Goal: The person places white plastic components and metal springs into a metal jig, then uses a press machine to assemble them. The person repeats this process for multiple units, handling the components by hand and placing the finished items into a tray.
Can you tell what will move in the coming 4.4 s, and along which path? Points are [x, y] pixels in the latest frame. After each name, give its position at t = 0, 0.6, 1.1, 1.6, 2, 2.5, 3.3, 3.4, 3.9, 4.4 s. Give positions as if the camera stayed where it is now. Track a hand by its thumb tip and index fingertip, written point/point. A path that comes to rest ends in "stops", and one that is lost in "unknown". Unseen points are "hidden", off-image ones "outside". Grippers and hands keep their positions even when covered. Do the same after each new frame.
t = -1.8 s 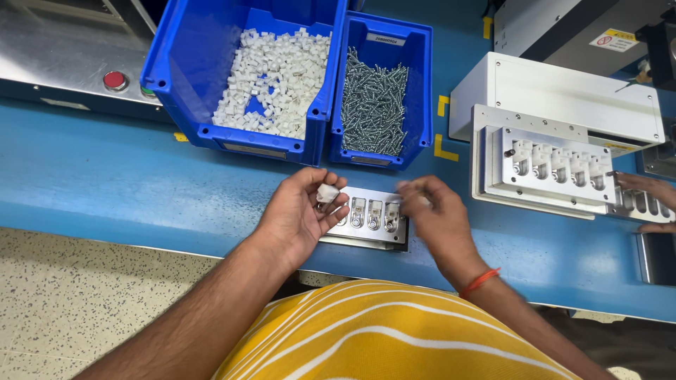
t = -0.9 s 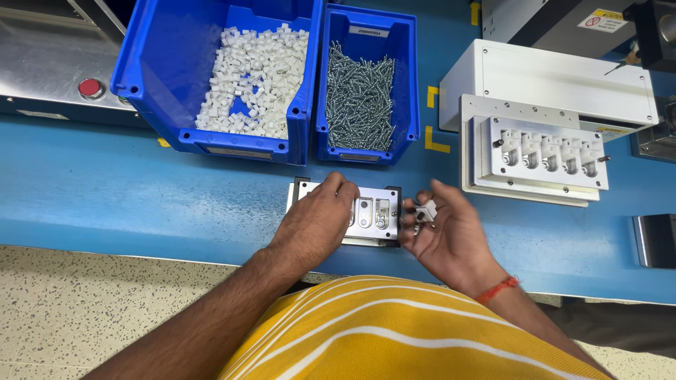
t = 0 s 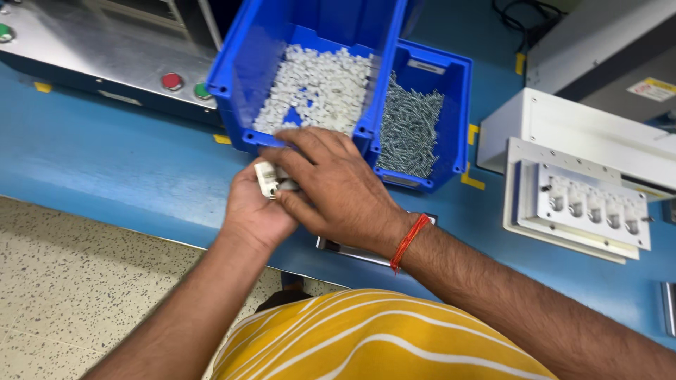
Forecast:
five-slot metal jig plate: [384, 232] [384, 231] [403, 245] outside outside stops
five-slot metal jig plate: [594, 206] [594, 206] [594, 206] [594, 206] [560, 201] [587, 198] [383, 233] stops
left hand: [270, 155]/[288, 145] [68, 166]/[90, 169] [275, 213]/[275, 214] [572, 230]/[584, 169] [549, 244]/[555, 173] [569, 239]/[571, 176] [370, 266]/[384, 209] [370, 265]/[384, 212] [419, 182]/[425, 142] [420, 138]/[418, 137]
right hand: [275, 195]/[260, 149] [380, 276]/[386, 201] [403, 275]/[403, 211] [674, 341]/[672, 285] [659, 281]/[663, 242] [658, 259]/[662, 230] [496, 310]/[492, 293] [500, 309]/[497, 289] [453, 310]/[452, 293] [472, 302]/[469, 286]

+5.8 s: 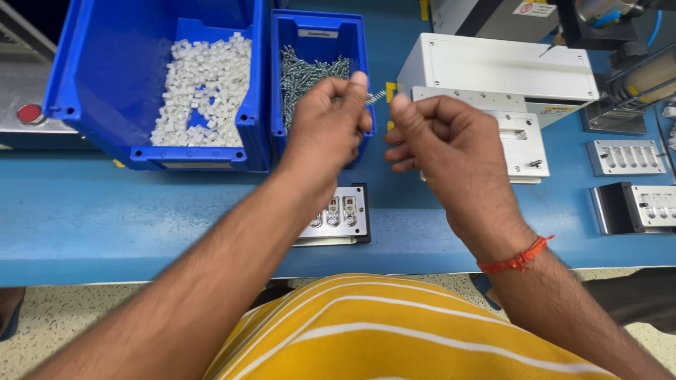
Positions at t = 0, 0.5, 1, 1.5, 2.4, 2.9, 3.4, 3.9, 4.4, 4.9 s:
bunch of small metal springs: [373, 98] [353, 132] [343, 171] [341, 165] [271, 198] [295, 202] [311, 208] [260, 221] hidden hidden
left hand: [362, 80]/[362, 106] [343, 112]/[345, 136] [330, 159]/[326, 174] [335, 141]/[334, 167] [263, 179]/[268, 198] [286, 183]/[297, 208] [298, 192]/[320, 205] [257, 225]/[281, 219] [274, 222]/[290, 221] [299, 254]/[322, 217]
right hand: [396, 110]/[392, 127] [372, 142]/[371, 135] [360, 177]/[356, 162] [364, 158]/[351, 194] [363, 205]/[364, 201] [331, 202]/[333, 188] [334, 195]/[337, 188] [322, 205]/[325, 199] [323, 203]/[329, 200] [326, 201]/[333, 199]

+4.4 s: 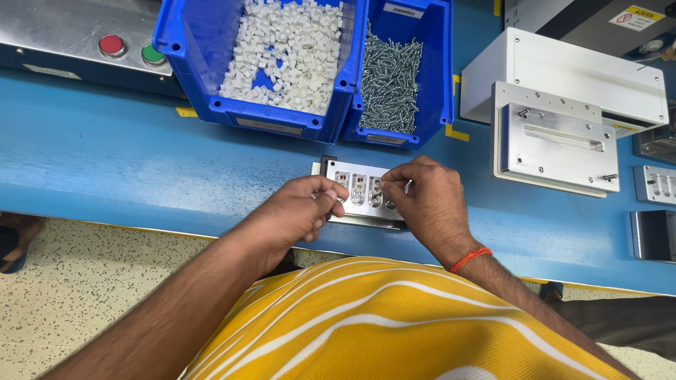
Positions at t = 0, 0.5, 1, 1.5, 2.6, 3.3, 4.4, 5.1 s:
bunch of small metal springs: hidden hidden hidden hidden [350, 195] [354, 189] [343, 179] [327, 188]
left hand: [336, 196]/[348, 198] [352, 231]/[374, 200] [352, 234]/[374, 199] [358, 199]/[361, 198] [355, 196]/[354, 196] [381, 198]/[377, 199] [342, 184]/[347, 189] [359, 188]/[356, 193]
right hand: [384, 186]/[389, 183] [385, 184]/[391, 184] [390, 184]/[393, 179] [422, 183]/[415, 185] [393, 189]/[398, 181] [381, 194]/[375, 181] [386, 190]/[387, 181] [381, 190]/[380, 181]

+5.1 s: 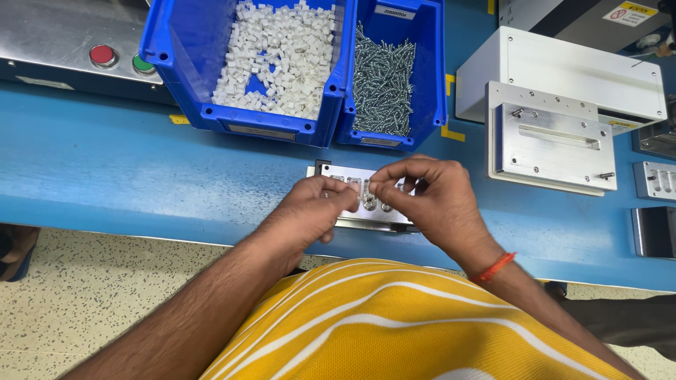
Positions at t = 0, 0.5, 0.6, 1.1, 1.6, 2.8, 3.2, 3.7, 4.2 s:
bunch of small metal springs: [322, 193] [311, 199] [315, 197] [340, 195] [281, 187] hidden hidden hidden hidden
handful of small white plastic pieces: hidden hidden hidden hidden hidden hidden [274, 68] [269, 54] [387, 124]
left hand: [354, 191]/[352, 197] [319, 205]/[333, 202] [321, 203]/[337, 199] [346, 198]/[350, 196] [284, 183]/[292, 173] [315, 95]/[301, 83] [274, 46]/[283, 55] [263, 39]/[275, 34] [387, 91]/[401, 88]
right hand: [376, 193]/[374, 185] [358, 188]/[360, 182] [356, 186]/[357, 176] [351, 199]/[350, 186] [347, 186]/[349, 180] [428, 209]/[439, 208] [431, 210]/[439, 208] [424, 199]/[422, 194] [428, 105]/[413, 122]

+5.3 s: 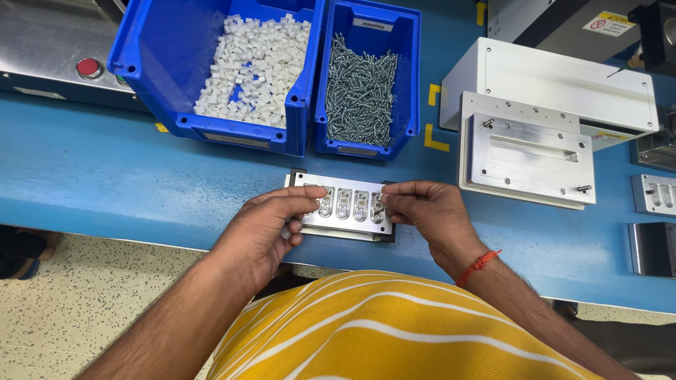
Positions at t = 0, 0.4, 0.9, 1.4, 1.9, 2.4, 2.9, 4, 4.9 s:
handful of small white plastic pieces: [305, 201] [295, 219] [315, 212] [324, 213] [327, 208] [305, 218] [309, 212] [306, 214] [314, 187]
left hand: [316, 206]/[324, 197] [304, 194]/[329, 197] [328, 198]/[339, 189] [350, 189]/[358, 178] [339, 181]/[348, 183] [314, 189]/[329, 192] [318, 197]/[327, 192] [311, 208]/[320, 195] [304, 190]/[314, 185]
right hand: [387, 200]/[384, 195] [387, 197]/[384, 194] [384, 198]/[382, 196] [359, 202]/[357, 178] [373, 193]/[369, 180] [370, 198]/[370, 195] [368, 194]/[370, 192] [355, 189]/[352, 188] [339, 189]/[340, 179]

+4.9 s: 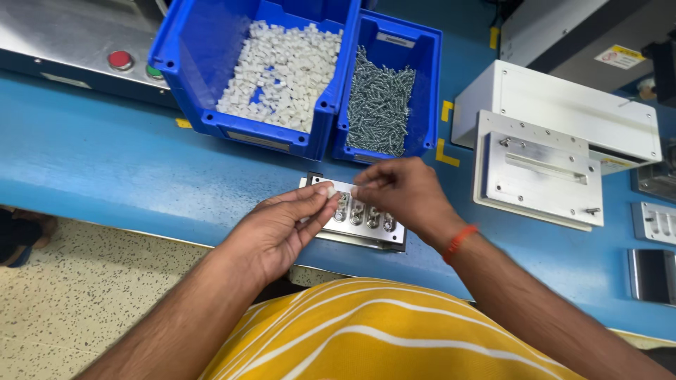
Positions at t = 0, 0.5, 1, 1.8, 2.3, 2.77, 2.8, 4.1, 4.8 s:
handful of small white plastic pieces: [328, 192] [305, 214] [294, 215] [302, 211] hidden hidden hidden hidden hidden
handful of white switch assemblies: hidden hidden hidden hidden hidden hidden hidden [414, 207] [297, 184]
left hand: [319, 194]/[328, 190] [315, 199]/[328, 196] [298, 185]/[312, 198] [319, 177]/[323, 189] [261, 21]/[268, 26] [270, 159]/[275, 149] [271, 170]/[276, 159] [357, 223]/[356, 199] [290, 155]/[322, 157]
right hand: [353, 195]/[353, 186] [355, 199]/[354, 193] [346, 194]/[351, 195] [331, 193]/[332, 183] [337, 193]/[337, 191] [329, 192]/[334, 192] [329, 192]/[334, 192] [399, 219]/[412, 198] [299, 185]/[293, 147]

